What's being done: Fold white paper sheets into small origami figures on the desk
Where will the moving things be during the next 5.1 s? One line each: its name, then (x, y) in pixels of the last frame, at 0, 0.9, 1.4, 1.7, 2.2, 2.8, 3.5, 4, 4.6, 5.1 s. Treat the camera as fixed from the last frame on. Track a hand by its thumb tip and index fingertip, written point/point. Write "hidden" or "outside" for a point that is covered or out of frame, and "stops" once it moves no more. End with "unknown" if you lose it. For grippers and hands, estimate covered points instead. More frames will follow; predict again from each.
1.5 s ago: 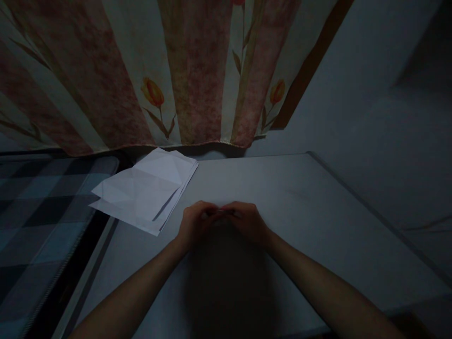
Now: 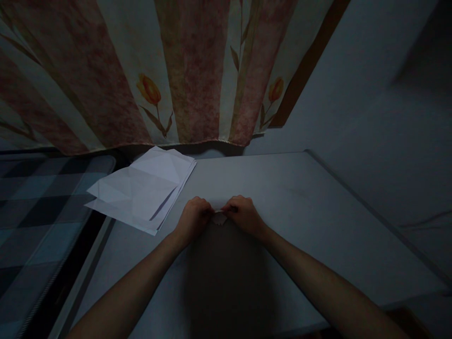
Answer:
small white origami boat: (219, 215) (218, 215) (217, 206) (220, 200) (224, 201) (287, 175) (285, 174) (279, 173) stops
creased white paper sheet: (133, 192) (133, 192) (133, 192) (133, 192) (133, 192) (133, 192) (133, 192) (133, 192) (132, 192) (169, 173)
left hand: (209, 213)/(213, 215) (213, 220)/(214, 216) (205, 204)/(206, 204) (201, 200)/(200, 203) (204, 203)/(202, 202) (204, 202)/(202, 202) (203, 203)/(203, 202) (203, 204)/(202, 198) (157, 200)/(155, 193) (174, 191)/(175, 189)
right hand: (225, 210)/(223, 212) (221, 221)/(219, 213) (230, 203)/(226, 204) (240, 197)/(238, 198) (241, 198)/(238, 199) (301, 179)/(299, 177) (296, 180)/(295, 176) (290, 178)/(292, 172) (286, 177)/(288, 169) (243, 201)/(245, 180)

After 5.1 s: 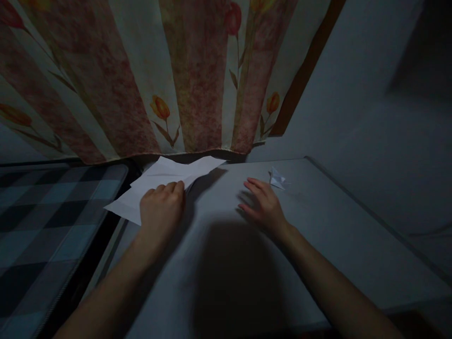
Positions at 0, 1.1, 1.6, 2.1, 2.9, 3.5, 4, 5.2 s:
creased white paper sheet: (177, 177) (220, 216) (226, 218) (223, 197) (222, 202) (222, 200) (225, 213) (216, 202)
left hand: (181, 193)/(181, 192) (178, 219)/(194, 203) (196, 232)/(212, 227) (204, 209)/(192, 183) (222, 222)/(218, 193) (222, 225)/(228, 218) (211, 227)/(217, 224) (208, 216)/(217, 203)
right hand: (242, 203)/(243, 184) (245, 221)/(236, 215) (257, 229)/(246, 224) (248, 210)/(253, 193) (233, 223)/(230, 193) (244, 221)/(240, 218) (237, 260)/(221, 221) (219, 216)/(217, 195)

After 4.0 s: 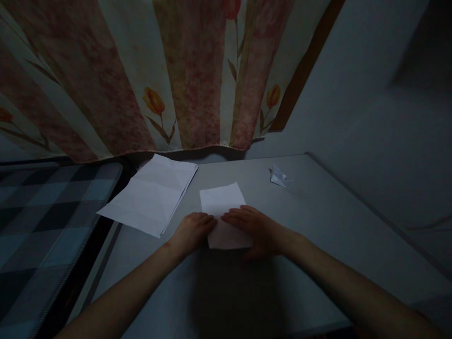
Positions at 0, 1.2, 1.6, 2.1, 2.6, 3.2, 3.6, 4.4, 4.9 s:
creased white paper sheet: (225, 215) (215, 203) (219, 202) (220, 200) (217, 196) (213, 198) (214, 198) (216, 206) (218, 207)
left hand: (209, 229)/(216, 225) (206, 217)/(215, 203) (206, 216)/(210, 200) (207, 218)/(200, 193) (198, 215)/(204, 212) (207, 222)/(215, 215) (207, 217)/(212, 214) (211, 249)/(231, 230) (204, 227)/(213, 208)
right hand: (238, 263)/(221, 222) (218, 216)/(216, 195) (232, 210)/(227, 194) (236, 211)/(236, 187) (239, 210)/(241, 183) (229, 227)/(224, 221) (229, 210)/(232, 206) (230, 217)/(233, 199) (230, 223)/(232, 200)

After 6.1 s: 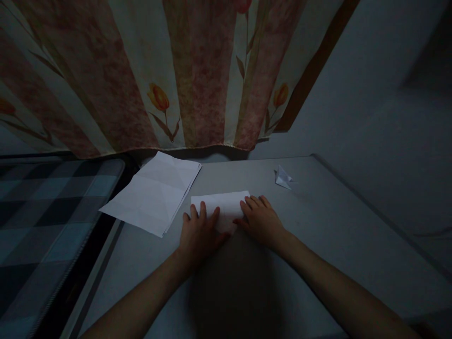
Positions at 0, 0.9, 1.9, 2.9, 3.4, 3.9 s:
creased white paper sheet: (223, 210) (223, 212) (223, 212) (222, 211) (225, 212) (222, 196)
left hand: (227, 233)/(218, 208) (213, 212)/(211, 191) (216, 221)/(222, 210) (214, 219)/(205, 215) (213, 218)/(208, 209) (211, 219)/(217, 207)
right hand: (235, 219)/(240, 204) (233, 203)/(224, 191) (222, 238)/(220, 210) (236, 213)/(230, 194) (235, 210)/(233, 204) (240, 198)/(236, 198)

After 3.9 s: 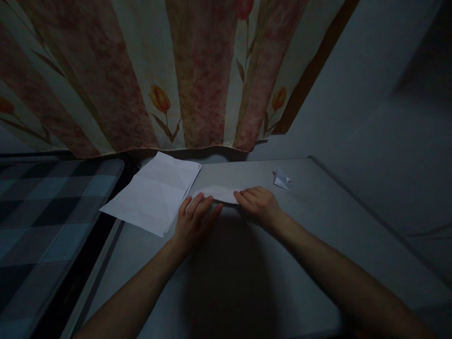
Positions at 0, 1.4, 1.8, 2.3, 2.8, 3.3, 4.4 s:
creased white paper sheet: (222, 196) (223, 207) (226, 208) (227, 203) (214, 184) (212, 189) (212, 191)
left hand: (211, 218)/(218, 207) (209, 223)/(217, 219) (212, 226)/(212, 222) (213, 217)/(218, 205) (213, 203)/(217, 191) (216, 210)/(211, 187) (204, 204)/(203, 192)
right hand: (240, 198)/(236, 198) (243, 225)/(230, 221) (258, 222)/(246, 218) (247, 209)/(237, 208) (215, 205)/(213, 188) (211, 198)/(210, 185) (216, 200)/(212, 187)

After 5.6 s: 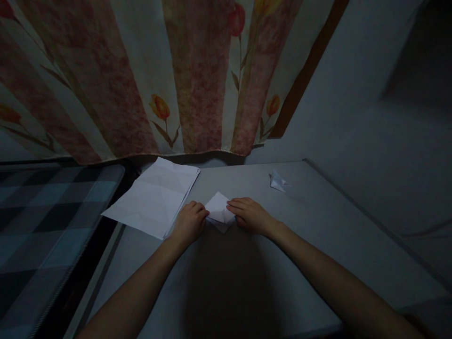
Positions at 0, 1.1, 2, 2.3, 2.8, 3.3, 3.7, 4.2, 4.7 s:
left hand: (203, 217)/(208, 216) (210, 224)/(216, 222) (215, 226)/(219, 214) (216, 227)/(220, 218) (220, 231)/(222, 218) (217, 223)/(217, 218) (207, 213)/(213, 207) (210, 215)/(212, 209) (204, 206)/(206, 207)
right hand: (237, 217)/(225, 209) (229, 227)/(223, 225) (232, 237)/(228, 233) (235, 229)/(231, 225) (237, 227)/(230, 217) (233, 218)/(232, 211) (233, 208)/(231, 201) (232, 212)/(229, 202) (235, 202)/(232, 204)

